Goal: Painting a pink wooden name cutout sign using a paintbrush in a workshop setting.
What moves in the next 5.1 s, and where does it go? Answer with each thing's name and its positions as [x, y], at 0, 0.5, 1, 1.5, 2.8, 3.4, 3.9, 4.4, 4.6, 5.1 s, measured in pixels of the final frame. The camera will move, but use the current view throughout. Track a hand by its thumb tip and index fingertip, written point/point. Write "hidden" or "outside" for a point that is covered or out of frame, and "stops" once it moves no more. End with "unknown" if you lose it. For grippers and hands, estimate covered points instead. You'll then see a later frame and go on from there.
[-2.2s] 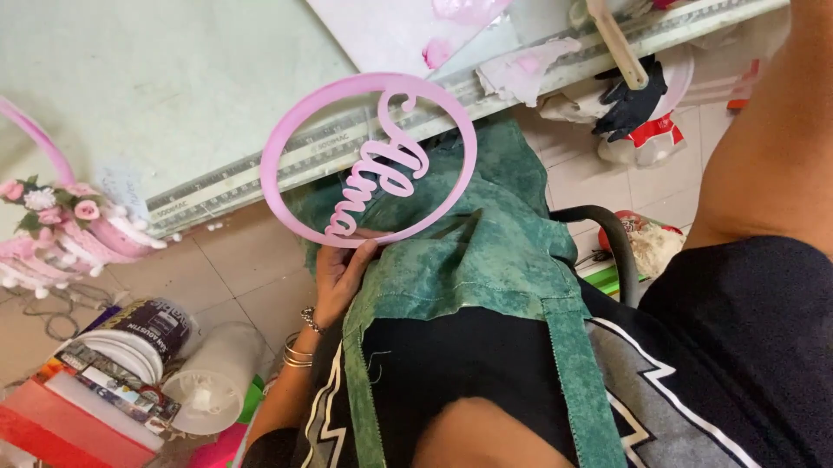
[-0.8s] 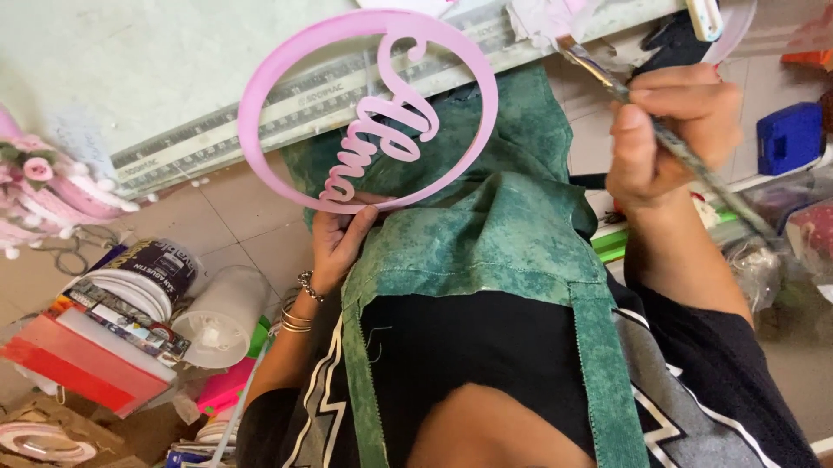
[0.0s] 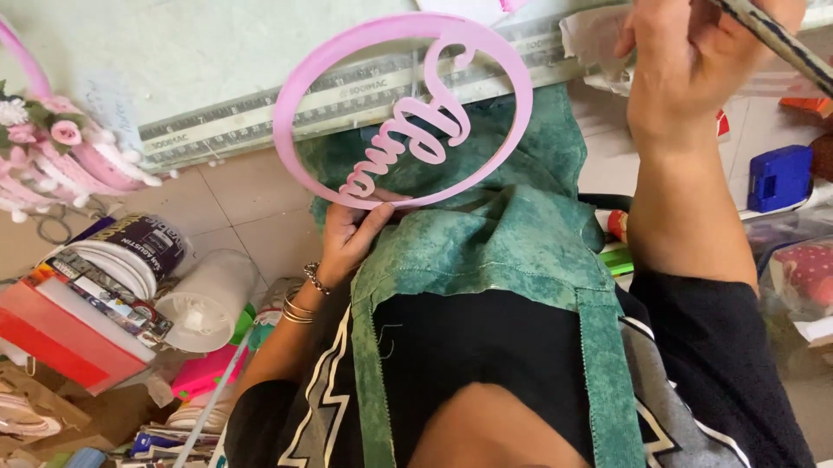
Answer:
pink round wooden 'Alma' name sign: [402, 110] [403, 111] [397, 114] [396, 112] [401, 99] [389, 141] [386, 131] [401, 153] [390, 149] [395, 140]
paintbrush with worn dark handle: [771, 36] [741, 45] [710, 54] [680, 63] [591, 127] [529, 150] [516, 115] [515, 149] [518, 155] [535, 153]
left hand: [391, 205]/[406, 199] [390, 204]/[406, 199] [385, 207]/[400, 200] [384, 205]/[400, 199] [400, 200]/[417, 188] [374, 225]/[354, 196] [311, 183]/[329, 166] [333, 202]/[334, 191] [315, 195]/[320, 176] [338, 184]/[309, 159]

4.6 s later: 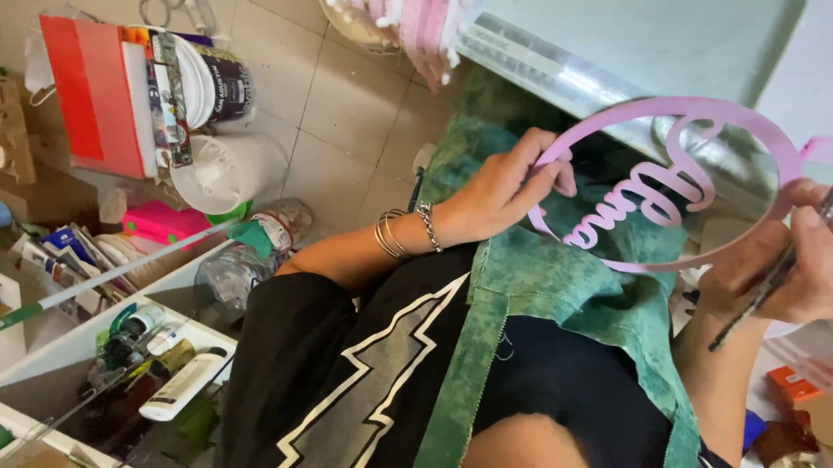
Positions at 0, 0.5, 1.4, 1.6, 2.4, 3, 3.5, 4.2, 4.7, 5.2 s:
pink round wooden 'Alma' name sign: [664, 185] [663, 180] [666, 185] [667, 185] [668, 183] [667, 184] [671, 182] [648, 170] stops
paintbrush with worn dark handle: [781, 266] [791, 275] [726, 260] [722, 263] [645, 252] [681, 265] [762, 272] outside outside outside
left hand: [554, 170]/[565, 159] [559, 174]/[571, 141] [557, 174]/[569, 174] [557, 174]/[569, 173] [562, 174]/[572, 174] [559, 173]/[572, 174] [561, 169]/[574, 170] [570, 125]/[592, 102] [567, 129]/[602, 79] [568, 127]/[604, 78]
right hand: [787, 235]/[802, 220] [790, 232]/[781, 220] [717, 186]/[677, 200] [713, 191]/[686, 197] [663, 184]/[650, 204] [683, 197]/[664, 235] [738, 202]/[716, 226] [819, 217]/[808, 208] [795, 205]/[786, 199] outside

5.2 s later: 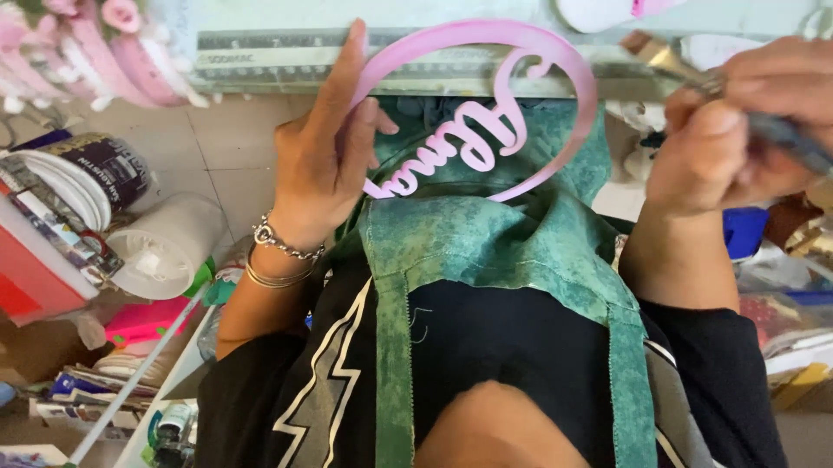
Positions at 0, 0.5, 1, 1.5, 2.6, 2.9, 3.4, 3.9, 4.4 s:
paintbrush with worn dark handle: [761, 124] [777, 58] [766, 54] [686, 119] [662, 115] [678, 124] [610, 189] [602, 191] [600, 197]
right hand: [718, 103]/[736, 86] [745, 50]/[735, 40] [745, 49]/[746, 40] [640, 90]/[648, 83] [601, 100]/[606, 82] [619, 103]/[636, 79] [571, 140]/[586, 132] [565, 140]/[584, 145] [550, 139]/[577, 159]

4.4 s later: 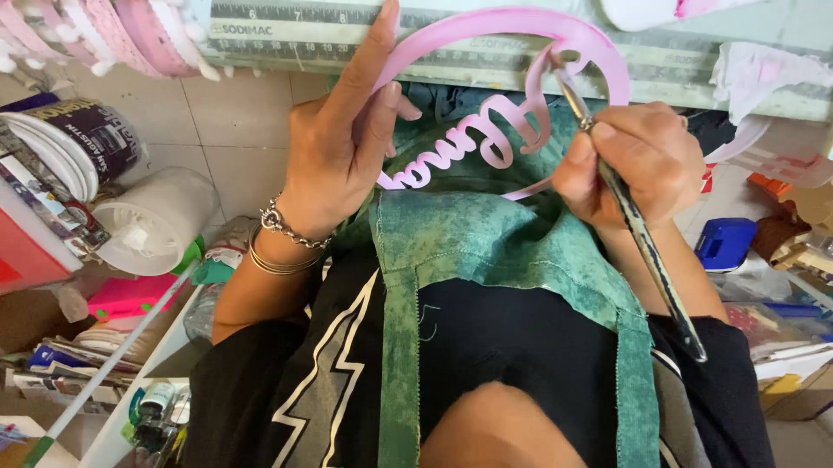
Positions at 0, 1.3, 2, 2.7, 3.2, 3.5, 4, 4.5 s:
pink round wooden 'Alma' name sign: [496, 105] [498, 104] [497, 103] [496, 104] [487, 118] [458, 130] [501, 120] [488, 119]
paintbrush with worn dark handle: [627, 205] [647, 212] [656, 217] [653, 217] [658, 217] [627, 237] [652, 241] [631, 241]
left hand: [391, 92]/[381, 27] [391, 91]/[383, 26] [391, 91]/[381, 27] [390, 93]/[380, 30] [390, 94]/[364, 42] [390, 95]/[355, 36] [417, 100]/[398, 46] [379, 100]/[389, 49]
right hand: [582, 141]/[604, 163] [581, 146]/[614, 182] [585, 142]/[610, 179] [584, 160]/[609, 188] [610, 191]/[609, 158] [579, 198]/[599, 172] [588, 191]/[602, 178] [566, 181]/[560, 180]

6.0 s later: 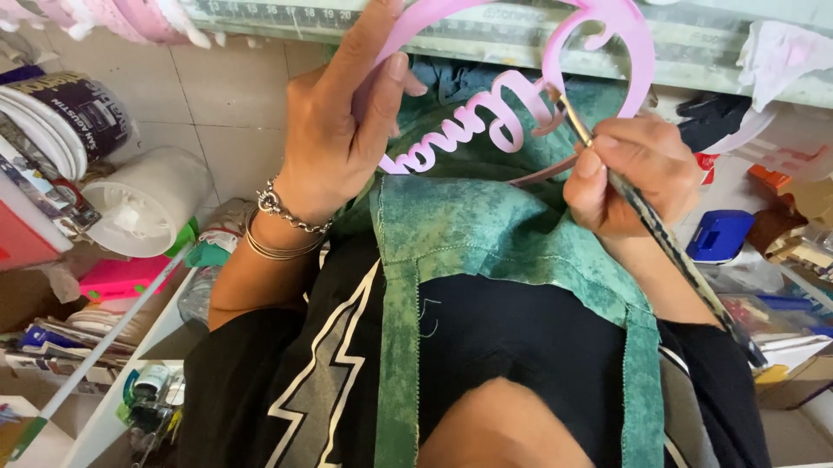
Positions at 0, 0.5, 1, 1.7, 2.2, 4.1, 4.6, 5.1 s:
paintbrush with worn dark handle: [655, 224] [679, 220] [702, 185] [705, 171] [715, 157] hidden outside outside
left hand: [391, 68]/[390, 4] [391, 70]/[390, 7] [392, 70]/[389, 8] [389, 70]/[388, 7] [392, 71]/[389, 4] [404, 62]/outside stops
right hand: [589, 148]/[583, 160] [599, 152]/[595, 148] [615, 128]/[612, 135] [622, 117]/[614, 120] [638, 105]/[624, 109] outside outside outside

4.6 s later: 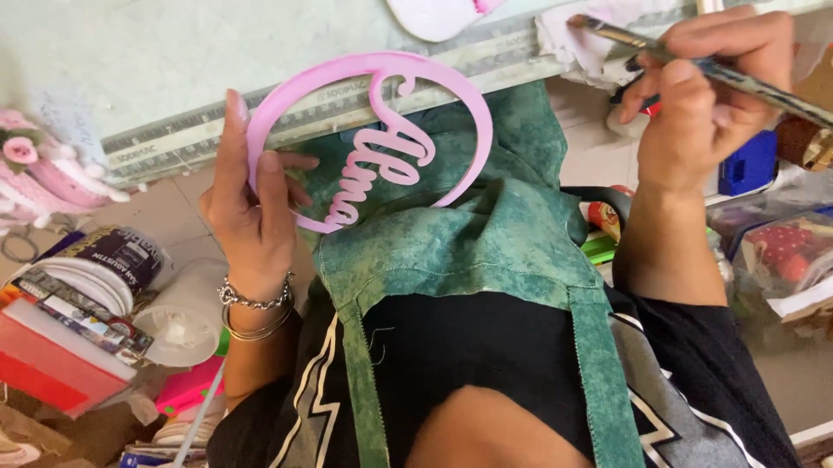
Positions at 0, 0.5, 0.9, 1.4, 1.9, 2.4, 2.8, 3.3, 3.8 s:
pink round wooden 'Alma' name sign: [370, 144] [368, 139] [367, 140] [366, 139] [364, 139] [354, 144] stops
paintbrush with worn dark handle: [709, 69] [646, 41] [636, 37] [631, 46] [612, 41] [557, 150] [515, 123] [505, 117] [521, 133]
left hand: [265, 155]/[229, 102] [265, 155]/[231, 105] [265, 155]/[229, 107] [265, 154]/[229, 106] [264, 156]/[223, 113] [265, 159]/[228, 118] stops
right hand: [686, 58]/[681, 48] [621, 40]/[623, 24] [603, 38]/[603, 18] [600, 45]/[600, 21] [603, 55]/[605, 32] [502, 134]/[496, 133] [475, 127]/[481, 108] [467, 125]/[466, 106] [480, 129]/[484, 119]

